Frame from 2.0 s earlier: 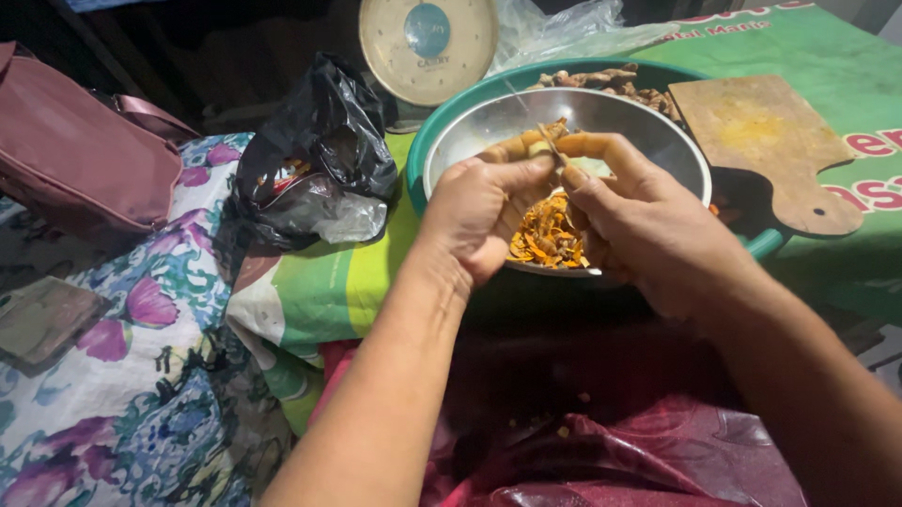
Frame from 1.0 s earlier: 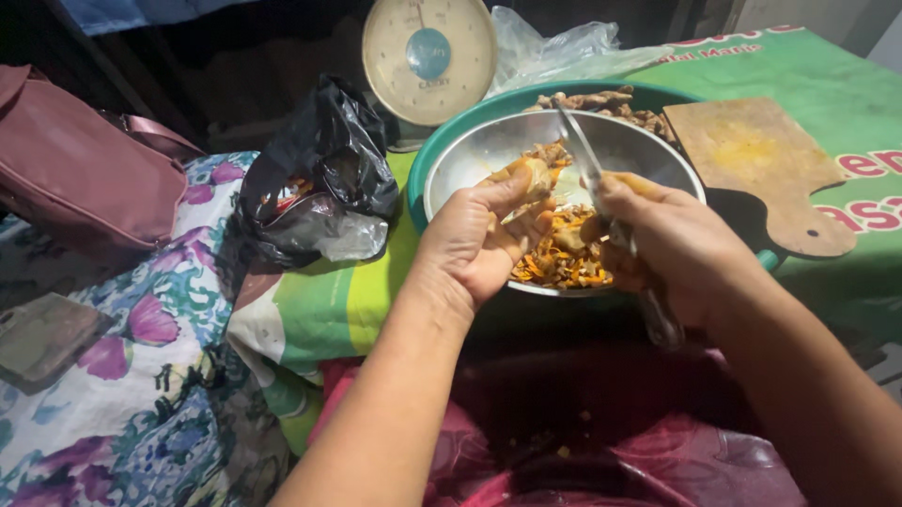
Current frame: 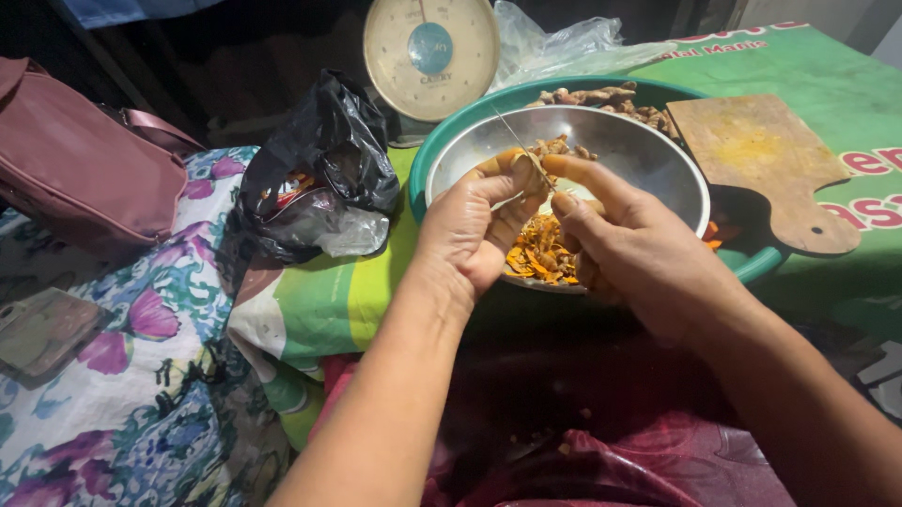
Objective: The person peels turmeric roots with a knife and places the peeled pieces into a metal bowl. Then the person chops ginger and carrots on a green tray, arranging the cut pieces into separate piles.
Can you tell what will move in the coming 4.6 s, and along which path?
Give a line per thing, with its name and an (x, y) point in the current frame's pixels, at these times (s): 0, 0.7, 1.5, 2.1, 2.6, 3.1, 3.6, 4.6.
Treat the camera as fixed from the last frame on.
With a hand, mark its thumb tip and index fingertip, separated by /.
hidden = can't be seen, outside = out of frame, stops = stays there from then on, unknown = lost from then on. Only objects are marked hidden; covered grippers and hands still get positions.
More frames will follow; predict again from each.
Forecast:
small kitchen knife: (544, 177) (601, 211) (543, 183) (559, 181) (610, 205) (548, 181) stops
pale yellow ginger piece: (530, 168) (554, 184) (535, 179) (547, 185) (549, 182) (532, 177) (540, 185) (538, 182)
left hand: (521, 165)/(523, 158) (543, 182)/(553, 156) (520, 183)/(530, 165) (549, 189)/(560, 169) (539, 185)/(550, 159) (525, 189)/(533, 174) (543, 194)/(553, 179) (527, 187)/(541, 170)
right hand: (556, 200)/(538, 170) (601, 177)/(580, 181) (562, 210)/(544, 181) (571, 193)/(561, 193) (619, 179)/(596, 198) (566, 209)/(557, 167) (562, 188)/(557, 194) (572, 207)/(553, 189)

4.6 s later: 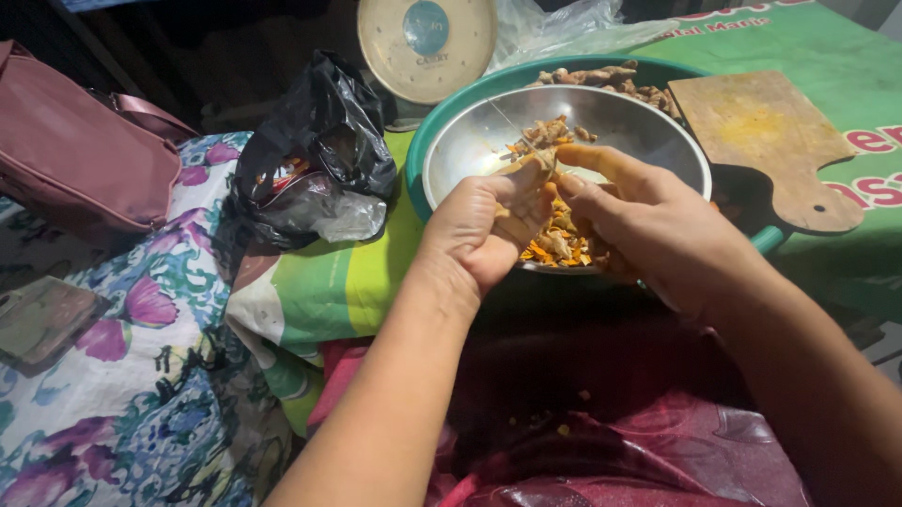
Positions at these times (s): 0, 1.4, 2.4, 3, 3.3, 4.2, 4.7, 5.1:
small kitchen knife: (554, 166) (599, 203) (542, 140) (614, 191) (601, 207) (620, 191) (538, 166) (538, 159)
pale yellow ginger piece: (540, 163) (546, 163) (547, 165) (559, 167) (539, 162) (546, 170) (532, 159) (535, 162)
left hand: (528, 169)/(542, 152) (528, 176)/(543, 147) (542, 171)/(547, 154) (547, 170)/(559, 146) (530, 168)/(535, 155) (535, 170)/(544, 146) (522, 170)/(528, 146) (530, 173)/(526, 154)
right hand: (574, 188)/(555, 170) (586, 176)/(565, 150) (560, 164)/(549, 170) (614, 137)/(579, 177) (581, 161)/(551, 152) (621, 144)/(591, 170) (555, 184)/(545, 179) (553, 180)/(550, 183)

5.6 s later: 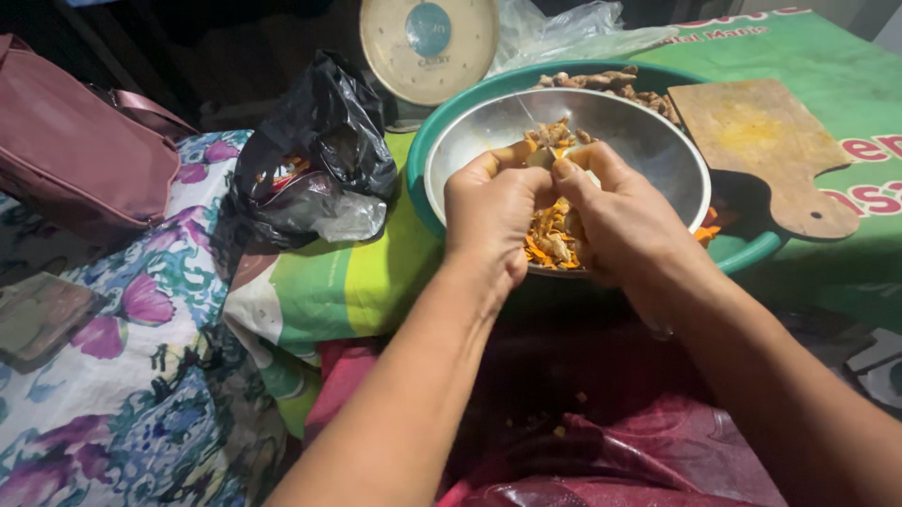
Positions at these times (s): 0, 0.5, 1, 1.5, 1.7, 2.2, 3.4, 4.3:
small kitchen knife: (547, 146) (611, 203) (564, 165) (535, 158) (569, 196) (657, 176) (581, 115) (580, 178)
pale yellow ginger piece: (543, 161) (553, 162) (537, 159) (523, 194) (535, 192) (486, 178) hidden hidden
metal bowl with peels: (567, 180) (567, 180) (567, 180) (567, 180) (567, 180) (568, 182) (552, 188) (542, 184)
left hand: (550, 173)/(540, 149) (554, 166)/(548, 134) (529, 155)/(528, 140) (526, 185)/(503, 170) (539, 182)/(517, 167) (492, 164)/(474, 153) (509, 119)/(510, 57) (521, 103)/(517, 67)
right hand: (561, 166)/(552, 188) (619, 156)/(596, 186) (572, 163)/(552, 152) (542, 163)/(532, 178) (569, 156)/(553, 188) (637, 139)/(633, 202) (590, 177)/(585, 169) (563, 125)/(556, 158)

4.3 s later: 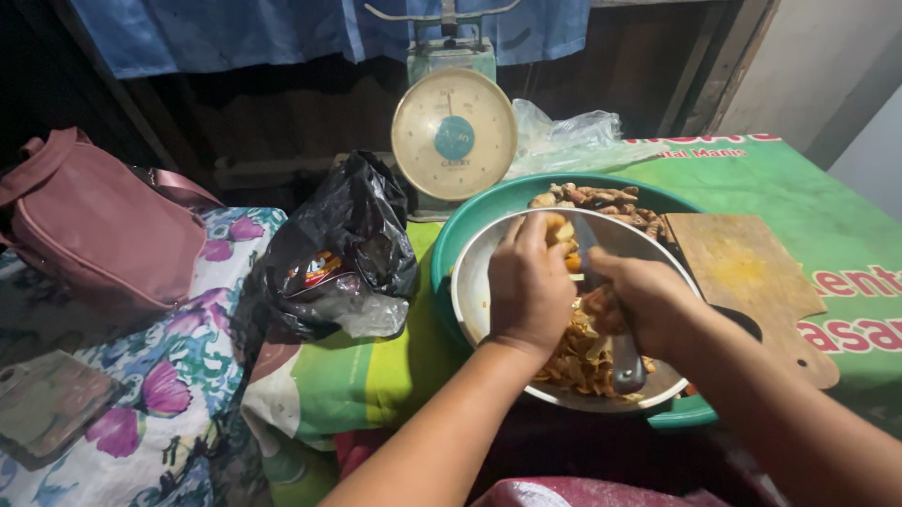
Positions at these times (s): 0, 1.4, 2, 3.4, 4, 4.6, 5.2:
small kitchen knife: (603, 296) (725, 311) (589, 314) (727, 277) (763, 258) (866, 273) (870, 307)
metal bowl with peels: (575, 310) (479, 150) (464, 172) (754, 178) (778, 176) (869, 211) (883, 228)
left hand: (561, 243)/(560, 215) (360, 201)/(346, 190) (358, 198)/(342, 193) (529, 323)/(532, 308) (526, 337)/(522, 315) stops
right hand: (589, 248)/(581, 274) (680, 293)/(669, 307) (553, 310)/(550, 304) (765, 227)/(763, 238) (804, 237)/(793, 251) (822, 246)/(808, 263) (789, 248)/(775, 270)

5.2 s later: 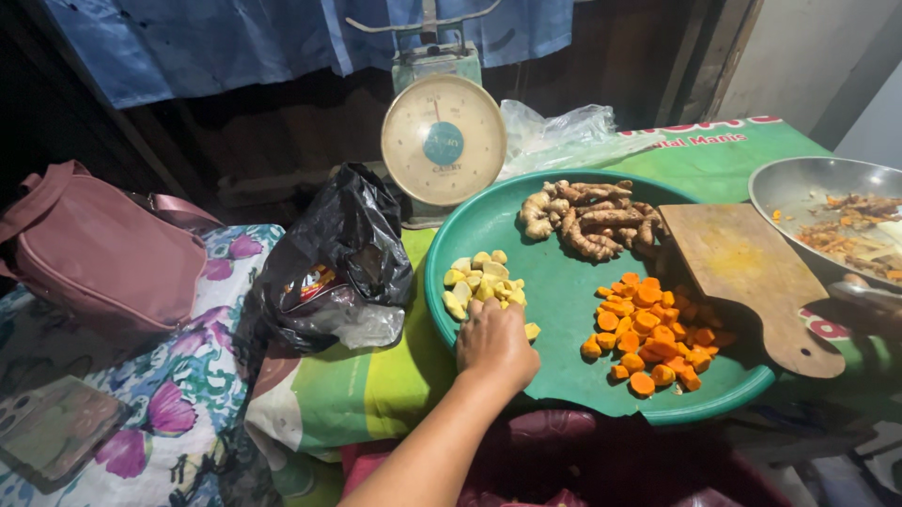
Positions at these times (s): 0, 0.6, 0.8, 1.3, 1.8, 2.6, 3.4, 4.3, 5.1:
small kitchen knife: (863, 296) (722, 285) (737, 270) (707, 286) (676, 302) (733, 349) (588, 321) (668, 391) (712, 346)
metal bowl with peels: (848, 223) (872, 219) stops
wooden cutting board: (741, 272) (736, 264) (736, 247) (747, 241) stops
left hand: (518, 348)/(515, 326) (515, 351)/(511, 328) (517, 349)/(513, 329) (518, 350)/(515, 330) (619, 339)/(615, 337) (574, 316)/(577, 313) (557, 310)/(556, 308) (553, 309)/(559, 307) (622, 327)/(625, 311)
right hand: (777, 241)/(765, 263) (701, 316)/(706, 331) (728, 300)/(735, 317) (640, 387)/(636, 371) (679, 329)/(678, 336) (721, 312)/(695, 325) (604, 371)/(592, 315) (618, 365)/(577, 313) (701, 328)/(689, 298)

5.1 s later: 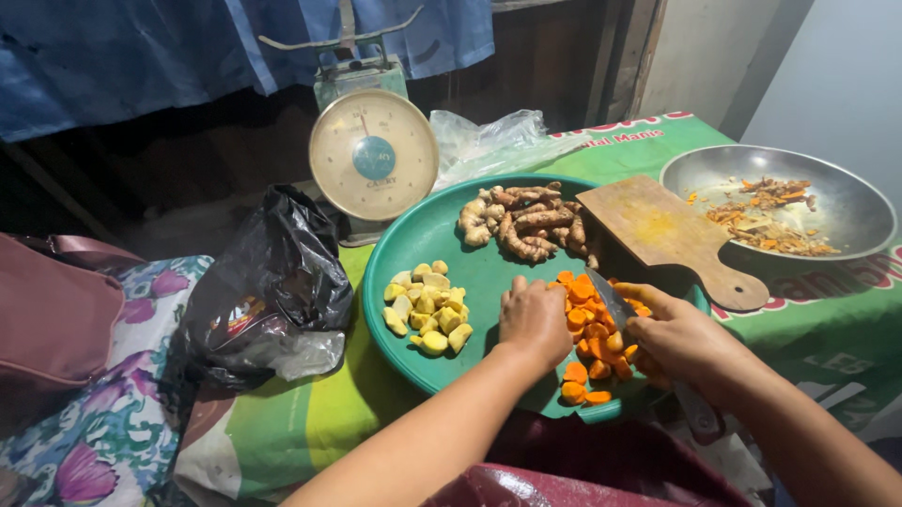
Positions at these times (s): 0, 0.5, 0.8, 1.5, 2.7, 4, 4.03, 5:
small kitchen knife: (634, 335) (615, 338) (564, 359) (590, 326) (515, 328) (655, 341) (654, 340) (663, 318)
orange turmeric piece: hidden (510, 286) (499, 301) (505, 311) (508, 315) hidden hidden hidden
left hand: (557, 326)/(558, 309) (499, 296)/(504, 286) (491, 306)/(492, 304) (489, 314)/(498, 313) (495, 322)/(498, 322) (526, 324)/(527, 312) (527, 327)/(527, 314) (552, 365)/(544, 313)
right hand: (622, 320)/(612, 292) (618, 335)/(596, 301) (567, 368)/(538, 348) (611, 342)/(565, 308) (534, 375)/(514, 321) (690, 349)/(661, 343) (689, 347)/(662, 340) (687, 329)/(666, 315)

